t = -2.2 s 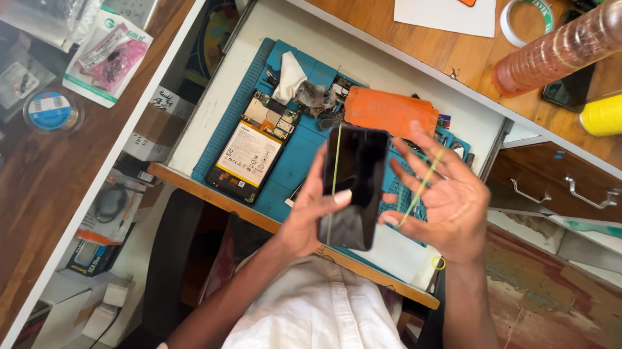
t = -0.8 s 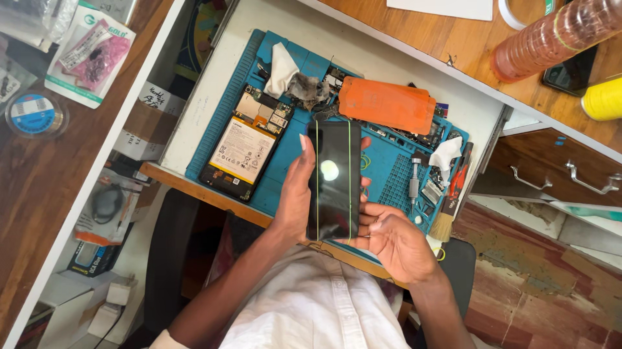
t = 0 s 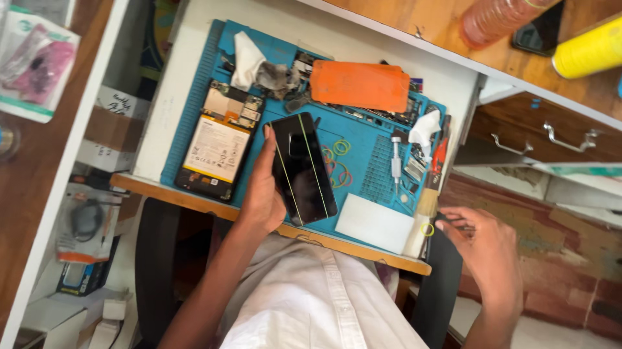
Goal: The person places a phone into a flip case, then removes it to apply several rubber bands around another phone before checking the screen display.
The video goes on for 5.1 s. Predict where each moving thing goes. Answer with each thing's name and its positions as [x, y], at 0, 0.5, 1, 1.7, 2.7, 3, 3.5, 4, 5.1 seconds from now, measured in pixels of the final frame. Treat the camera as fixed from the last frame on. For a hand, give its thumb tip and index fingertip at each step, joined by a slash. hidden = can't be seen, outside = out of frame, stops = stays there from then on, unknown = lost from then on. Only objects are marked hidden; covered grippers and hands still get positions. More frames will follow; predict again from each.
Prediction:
blue-edged smartphone: [302, 169] [315, 177] [307, 162] [301, 213] [350, 205] [323, 213] [259, 182] [269, 188] [297, 154]
yellow-green rubber band: [313, 166] [329, 177] [321, 145] [315, 219] hidden hidden [271, 184] [283, 189] [311, 150]
yellow-green rubber band: [428, 230] [434, 226] [340, 181] [376, 190] [387, 205] [340, 210] [260, 153] [267, 157] [279, 125]
yellow-green rubber band: hidden hidden hidden hidden hidden hidden [327, 180] hidden [394, 173]
left hand: [269, 125]/[312, 133] [319, 161]/[303, 119] [335, 178]/[333, 179] [316, 222]/[321, 140] [345, 227]/[362, 165] [315, 232]/[349, 175] [275, 182]/[243, 114] [279, 179]/[249, 128] [320, 160]/[315, 139]
right hand: [437, 219]/[441, 204] [436, 222]/[442, 220] [357, 189]/[345, 186] [369, 234]/[369, 153] [362, 217]/[366, 160] [355, 220]/[338, 191] [354, 169]/[355, 154] [310, 181]/[305, 170] [370, 203]/[389, 129]

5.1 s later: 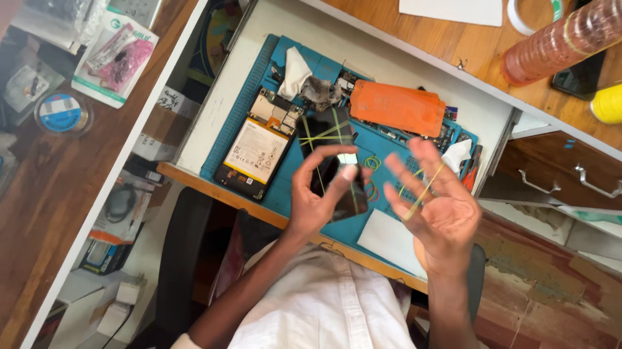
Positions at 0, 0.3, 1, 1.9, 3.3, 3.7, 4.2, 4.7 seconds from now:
blue-edged smartphone: [332, 165] [333, 161] [349, 209] [380, 206] [332, 197] [275, 176] [309, 198] [340, 213]
yellow-green rubber band: [324, 136] [314, 136] hidden hidden hidden [277, 137] hidden hidden
yellow-green rubber band: [424, 191] [378, 207] [380, 205] [405, 206] hidden [274, 214] hidden hidden
yellow-green rubber band: hidden hidden hidden hidden [369, 187] [476, 240] [436, 186] [365, 216]
left hand: [354, 172]/[350, 153] [345, 183]/[328, 138] [345, 229]/[395, 183] [373, 226]/[398, 180] [343, 214]/[335, 155] [312, 181]/[298, 149] [314, 220]/[327, 145] [329, 217]/[384, 189]
right hand: [399, 217]/[422, 150] [359, 232]/[374, 168] [368, 236]/[372, 178] [387, 220]/[409, 151] [364, 187]/[369, 179] [483, 237]/[460, 240] [435, 190]/[420, 148] [358, 255]/[352, 168]

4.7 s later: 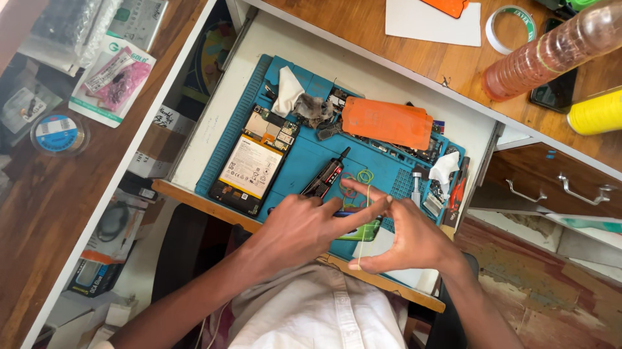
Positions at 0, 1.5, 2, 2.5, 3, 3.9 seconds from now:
blue-edged smartphone: [340, 226] [352, 228] [318, 208] [302, 211] [313, 232] [319, 212]
white foam sheet: [391, 258] [391, 258] [391, 258] [410, 212] [408, 131] [405, 127]
yellow-green rubber band: hidden hidden hidden [293, 243] [295, 262] [308, 246]
yellow-green rubber band: [364, 228] [373, 216] [337, 178] hidden hidden [327, 172]
black glue tube: [324, 179] [324, 179] [324, 179] [324, 179] [324, 179] [310, 167]
left hand: [329, 230]/[382, 202] [347, 252]/[369, 202] [340, 230]/[326, 171] [326, 217]/[310, 172] [334, 243]/[332, 197] [336, 223]/[341, 180]
right hand: [359, 266]/[351, 182] [372, 238]/[362, 195] [405, 228]/[409, 202] [410, 217]/[423, 197] [412, 128]/[424, 103] [375, 170]/[376, 162]

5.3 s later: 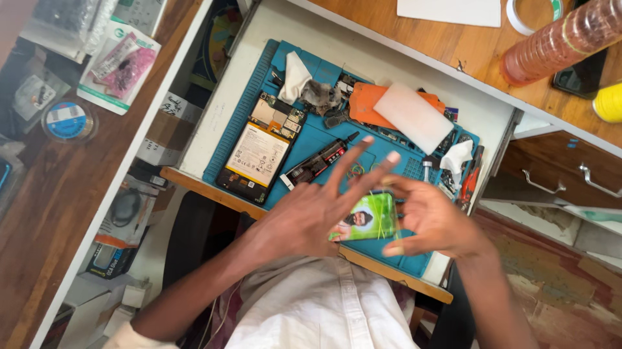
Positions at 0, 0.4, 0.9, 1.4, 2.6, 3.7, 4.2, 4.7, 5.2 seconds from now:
blue-edged smartphone: [345, 219] [347, 220] [338, 202] [364, 194] [348, 187] [351, 189] [337, 189] [313, 170] [317, 178]
yellow-green rubber band: hidden hidden [362, 171] [374, 145] [384, 163] hidden [364, 160] hidden hidden
yellow-green rubber band: hidden hidden [364, 168] [374, 143] [386, 161] hidden [366, 158] hidden hidden
yellow-green rubber band: [397, 215] [374, 204] [378, 230] [467, 233] [360, 184] [362, 185] [346, 180] [314, 162] [317, 169]
left hand: [328, 244]/[380, 157] [323, 238]/[381, 191] [341, 239]/[341, 171] [379, 222]/[355, 165] [352, 227]/[338, 161] [353, 227]/[337, 165] [344, 225]/[334, 156] [313, 180]/[316, 141] [334, 191]/[291, 134]
right hand: [392, 242]/[373, 182] [368, 236]/[355, 187] [394, 273]/[366, 256] [506, 238]/[603, 205] [408, 180]/[394, 156] [370, 198]/[396, 150] [383, 188]/[399, 147] [383, 215]/[382, 204] [383, 210]/[380, 202]

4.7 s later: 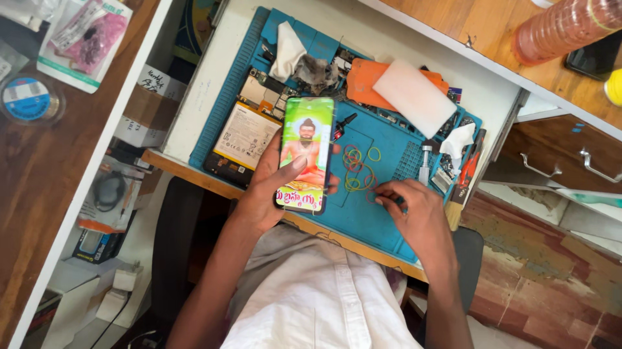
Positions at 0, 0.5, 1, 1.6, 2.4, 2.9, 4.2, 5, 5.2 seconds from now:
blue-edged smartphone: [305, 155] [309, 163] [309, 167] [322, 150] [327, 154] [319, 145] [340, 189] [370, 193] [349, 189]
yellow-green rubber band: hidden hidden hidden hidden [345, 154] [341, 141] [355, 199] stops
yellow-green rubber band: hidden hidden hidden hidden [327, 105] [307, 102] [370, 178] [378, 185] [380, 186]
yellow-green rubber band: hidden hidden hidden hidden [327, 102] [307, 106] [366, 180] [376, 187] [378, 188]
yellow-green rubber band: [306, 145] [310, 154] [310, 158] [316, 153] [327, 145] [318, 140] hidden hidden hidden
red rubber band: [371, 197] [373, 189] [375, 182] [363, 182] [369, 177] [406, 200] [356, 214] [376, 196] [363, 191]
left hand: [306, 167]/[309, 122] [328, 177]/[281, 114] [329, 180]/[318, 139] [351, 171]/[349, 162] [308, 154]/[294, 97] [295, 168]/[275, 109] [337, 221]/[341, 162] [349, 199]/[377, 171] [334, 208]/[355, 163]
right hand: [379, 200]/[378, 189] [378, 196]/[376, 187] [388, 187]/[380, 179] [384, 193]/[373, 190] [369, 177]/[370, 154] [380, 224]/[391, 147] [371, 266]/[355, 237] [370, 210]/[373, 168] [390, 196]/[380, 176]

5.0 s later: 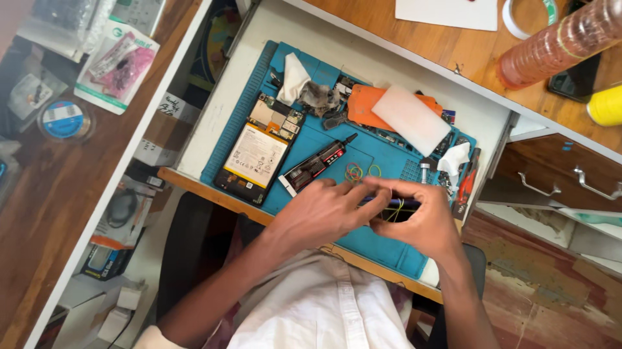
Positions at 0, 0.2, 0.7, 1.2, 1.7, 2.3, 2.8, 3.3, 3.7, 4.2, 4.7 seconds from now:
blue-edged smartphone: [374, 206] [354, 202] [349, 192] [346, 198] [342, 201] [341, 198] [337, 199] [342, 213] [375, 208] outside outside
yellow-green rubber band: [359, 214] [359, 215] [359, 205] [353, 208] [347, 212] [349, 210] [345, 209] [425, 134] [530, 36] outside hidden
yellow-green rubber band: [382, 198] [384, 199] [378, 186] [372, 191] [366, 191] [365, 189] [364, 189] [374, 210] [398, 229] outside hidden
yellow-green rubber band: [380, 199] [382, 201] [375, 187] [368, 192] [365, 193] [367, 191] [365, 191] [373, 212] [399, 231] outside hidden
red rubber band: [379, 207] [366, 202] [359, 193] [351, 199] [348, 202] [348, 199] [342, 200] [350, 213] [379, 213] hidden hidden
left hand: [355, 211]/[380, 184] [340, 220]/[359, 177] [347, 225]/[369, 156] [335, 229]/[371, 159] [334, 231]/[367, 161] [342, 227]/[356, 162] [334, 230]/[361, 158] [337, 235]/[356, 183] [347, 217]/[379, 159] [366, 204]/[373, 191] [363, 195]/[368, 186]
right hand: [375, 222]/[377, 182] [393, 209]/[384, 190] [389, 209]/[401, 176] [395, 215]/[391, 179] [368, 210]/[384, 179] [374, 216]/[384, 178] [388, 211]/[380, 181] [390, 216]/[378, 183] [428, 182]/[374, 186] outside outside

